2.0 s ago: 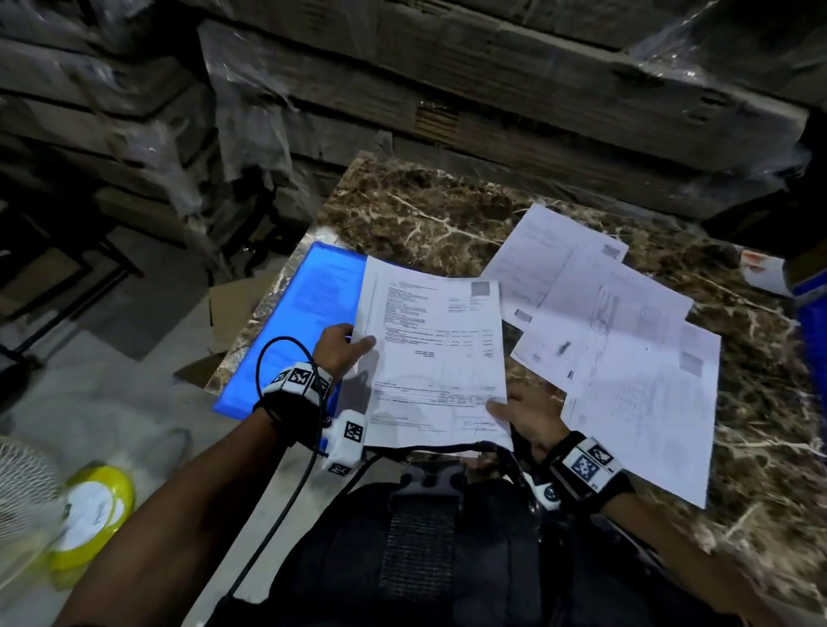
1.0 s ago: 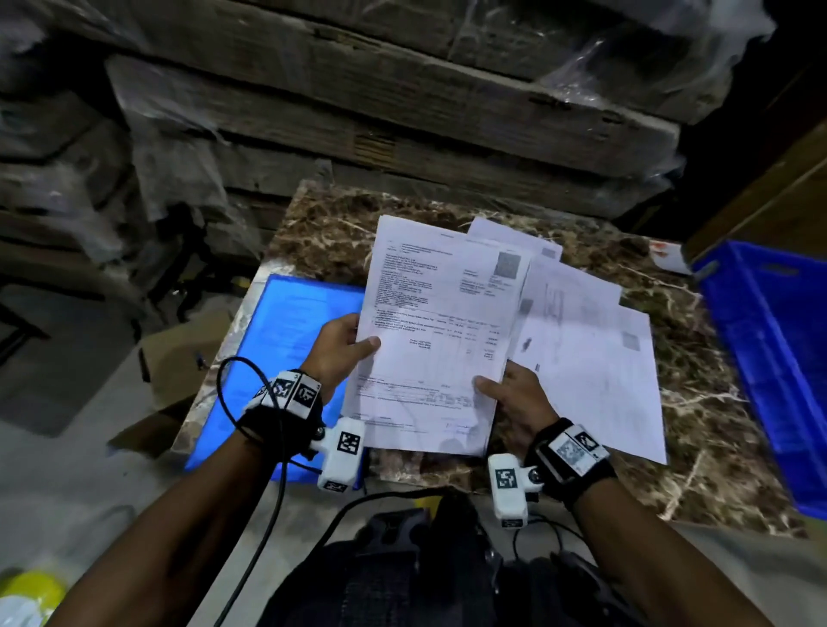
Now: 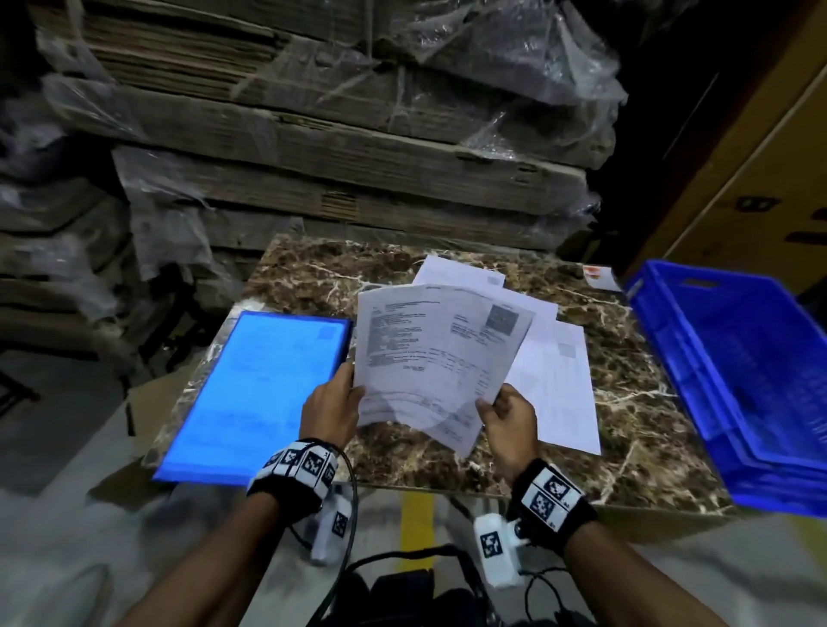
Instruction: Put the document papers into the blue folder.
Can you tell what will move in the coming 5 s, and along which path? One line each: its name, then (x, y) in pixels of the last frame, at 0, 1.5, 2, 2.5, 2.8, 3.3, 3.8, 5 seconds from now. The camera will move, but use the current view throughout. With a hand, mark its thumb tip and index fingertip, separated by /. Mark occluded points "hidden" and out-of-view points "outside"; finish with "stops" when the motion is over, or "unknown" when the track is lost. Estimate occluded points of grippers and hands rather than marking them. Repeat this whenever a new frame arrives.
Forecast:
stack of printed invoices: (433, 362) (414, 402) (420, 401) (424, 388) (431, 381) (413, 397) (377, 372) (363, 381)
blue plastic folder: (261, 392) (261, 392) (261, 392) (261, 392) (271, 379) stops
left hand: (363, 386)/(357, 371) (352, 391)/(353, 378) (343, 384)/(346, 374) (329, 404)/(316, 385) (313, 398)/(312, 371) (299, 388)/(299, 381) (311, 397)/(302, 390) (309, 441)/(307, 438)
right hand: (479, 399)/(479, 388) (463, 424)/(458, 420) (470, 426)/(467, 428) (475, 406)/(466, 402) (486, 392)/(475, 390) (475, 399)/(464, 397) (435, 380)/(425, 378) (411, 400)/(403, 395)

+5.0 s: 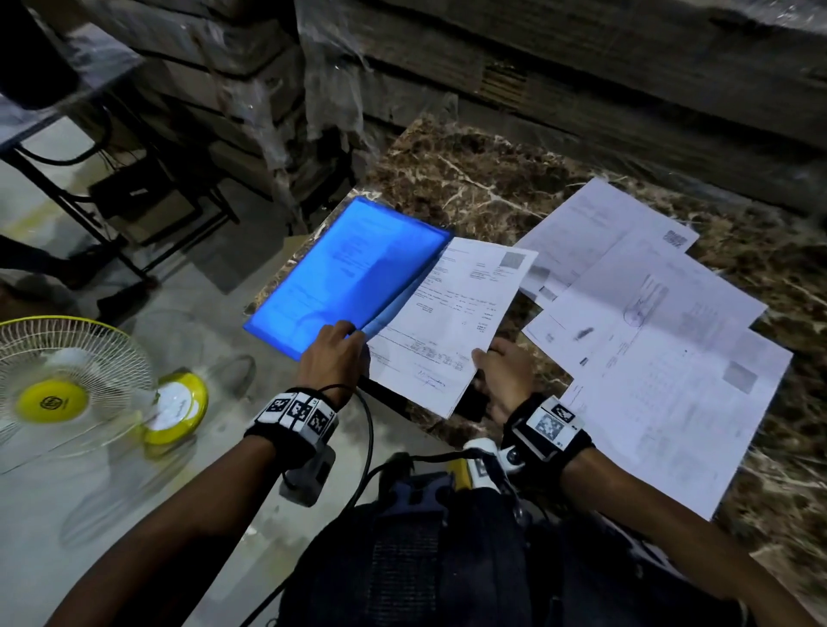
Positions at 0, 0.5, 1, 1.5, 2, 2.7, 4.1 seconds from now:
stack of printed invoices: (433, 317) (419, 318) (419, 321) (406, 307) hidden hidden hidden
blue plastic folder: (351, 281) (352, 282) (375, 297) (375, 298) (371, 294) (355, 283) (340, 282)
printed sheet with round stamp: (678, 407) (678, 407) (678, 407) (678, 407) (678, 407) (678, 407) (672, 391)
left hand: (358, 355)/(360, 351) (363, 347)/(360, 327) (310, 285)/(295, 271) (313, 287)/(297, 270) (312, 288)/(300, 269) (389, 302)/(387, 288) (572, 336)/(572, 311)
right hand: (478, 357)/(470, 348) (432, 342)/(426, 335) (435, 346)/(423, 344) (398, 330)/(393, 320) (391, 327)/(378, 315) (469, 348)/(464, 339) (750, 428)/(742, 417)

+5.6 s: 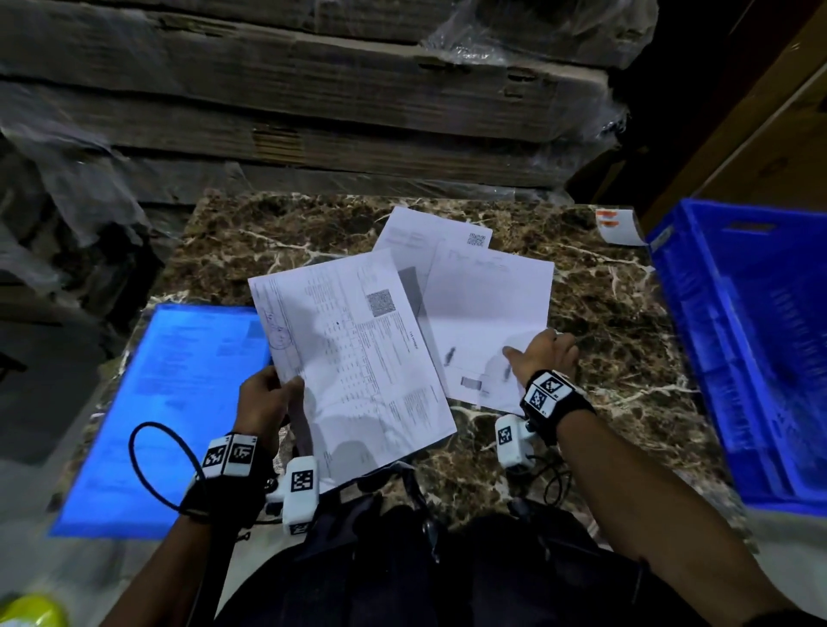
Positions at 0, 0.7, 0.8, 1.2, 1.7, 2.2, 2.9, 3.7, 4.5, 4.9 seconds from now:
printed sheet with round stamp: (349, 368) (344, 366) (341, 370) (333, 393) (266, 437) hidden hidden hidden (195, 521) (195, 521)
mostly blank sheet with barcode: (485, 327) (492, 330) (492, 328) (448, 337) (322, 405) (300, 400) (291, 404) (264, 409) (81, 545) (81, 545)
printed sheet with bold QR code: hidden hidden hidden (535, 298) (535, 298) (476, 327) (481, 330) (450, 319) (360, 392) (376, 381)
left hand: (300, 380)/(300, 369) (292, 381)/(292, 371) (287, 381)/(290, 373) (278, 394)/(282, 390) (296, 397)/(283, 390) (268, 402)/(258, 408) (265, 396)/(243, 408) (237, 392)/(222, 409) (336, 333)/(350, 288) (319, 309)/(326, 305)
right hand: (507, 348)/(549, 340) (545, 351)/(539, 352) (548, 354)/(543, 361) (511, 358)/(507, 361) (392, 401)/(384, 395) (495, 360)/(529, 353) (505, 359)/(547, 351) (507, 360)/(505, 359) (424, 372)/(418, 358) (427, 352)/(432, 328)

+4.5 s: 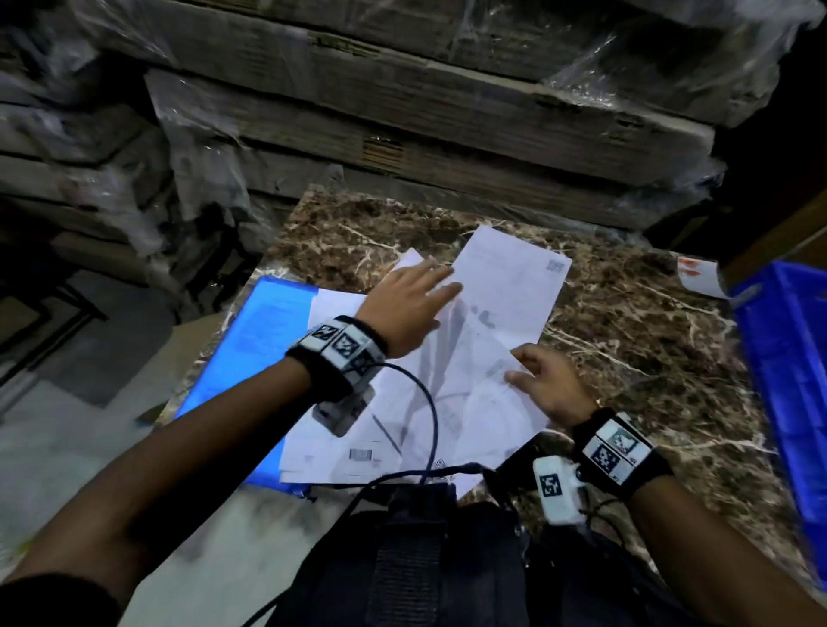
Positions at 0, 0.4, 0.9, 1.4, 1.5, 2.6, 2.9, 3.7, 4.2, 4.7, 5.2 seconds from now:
printed sheet with bold QR code: (452, 381) (468, 373) (439, 305) (433, 331) (431, 345) (374, 381) (371, 376) (387, 355) (407, 365) (403, 369) (401, 371)
left hand: (433, 325)/(453, 287) (422, 300)/(426, 299) (370, 280)/(371, 288) (355, 323)/(353, 329) (338, 335)/(337, 341) (329, 375)/(315, 382) (309, 377)/(308, 376) (332, 360)/(335, 352) (354, 375)/(363, 361) (349, 381)/(354, 373) (344, 385)/(350, 380)
right hand: (505, 377)/(501, 363) (513, 358)/(520, 337) (491, 348)/(493, 337) (485, 356)/(480, 349) (485, 363)/(481, 357) (422, 388)/(418, 380) (421, 384)/(416, 378) (442, 368)/(440, 351) (485, 351)/(489, 347) (514, 335)/(553, 330) (523, 336)/(556, 323)

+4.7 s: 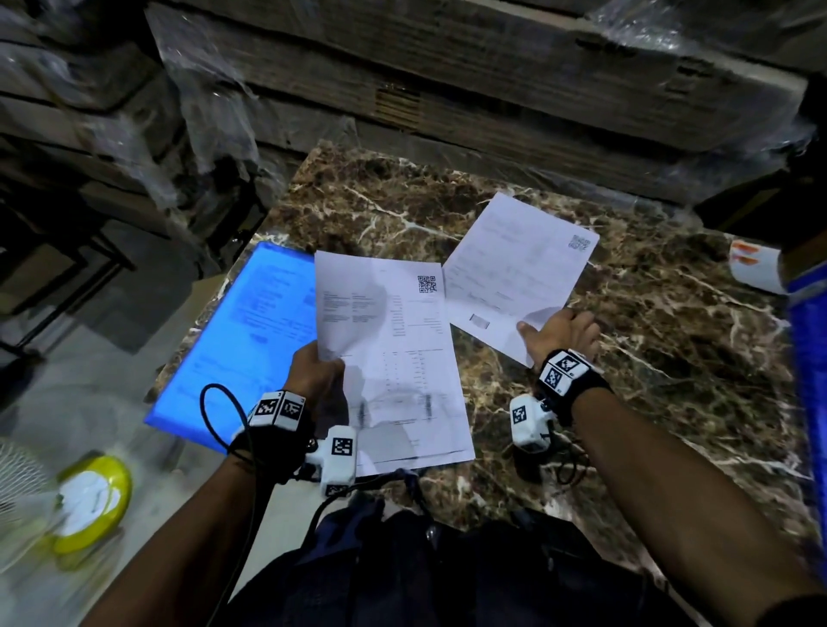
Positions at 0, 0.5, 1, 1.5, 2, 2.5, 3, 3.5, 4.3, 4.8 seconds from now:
printed sheet with bold QR code: (390, 358) (387, 361) (365, 357) (333, 346) hidden hidden hidden hidden hidden hidden
printed sheet with QR code and barcode: (517, 277) (512, 276) (518, 297) (434, 348) (352, 359) (348, 353) (426, 313) (540, 319) (553, 340) (527, 351)
left hand: (338, 363)/(345, 355) (332, 368)/(339, 361) (310, 356)/(321, 342) (305, 349)/(318, 340) (312, 342)/(312, 330) (299, 343)/(308, 323) (352, 304)/(368, 277) (453, 307)/(463, 289) (457, 331)/(462, 315) (442, 337)/(444, 325)
right hand: (523, 322)/(569, 319) (533, 324)/(573, 312) (572, 337)/(566, 333) (502, 397)/(499, 400) (418, 404)/(416, 404) (403, 413)/(406, 408) (476, 367)/(490, 350) (603, 371)/(609, 355) (623, 391)/(615, 378) (600, 400)/(588, 389)

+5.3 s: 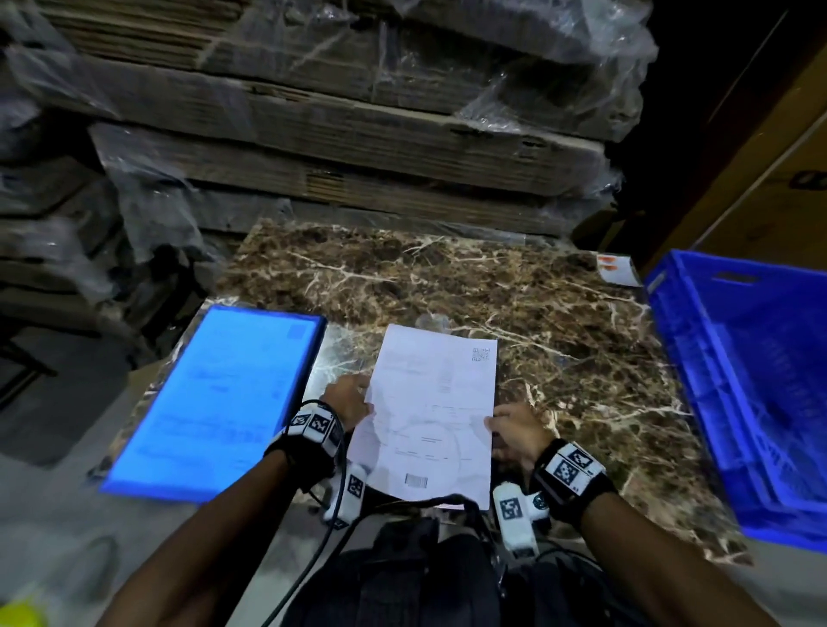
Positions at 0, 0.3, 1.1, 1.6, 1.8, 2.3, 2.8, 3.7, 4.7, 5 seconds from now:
blue plastic folder: (222, 397) (222, 397) (225, 396) (222, 393) (249, 382) (273, 380) (275, 386) (277, 384) stops
printed sheet with QR code and barcode: (429, 411) (429, 414) (428, 412) (427, 399) (428, 397) (417, 430) (401, 405) (387, 415) (385, 421) (379, 416)
left hand: (373, 406)/(368, 386) (369, 408)/(369, 387) (285, 405)/(281, 383) (257, 388)/(264, 381) (272, 387)/(283, 382) (311, 403)/(321, 393) (323, 435)/(318, 436) (279, 519)/(292, 489) (290, 496)/(288, 496) (289, 493)/(295, 496)
right hand: (486, 424)/(477, 425) (488, 434)/(479, 436) (489, 435)/(476, 438) (488, 417)/(482, 420) (488, 414)/(479, 414) (478, 429)/(470, 433) (449, 416)/(444, 417) (441, 428)/(429, 425) (432, 438)/(421, 434) (412, 432)/(402, 430)

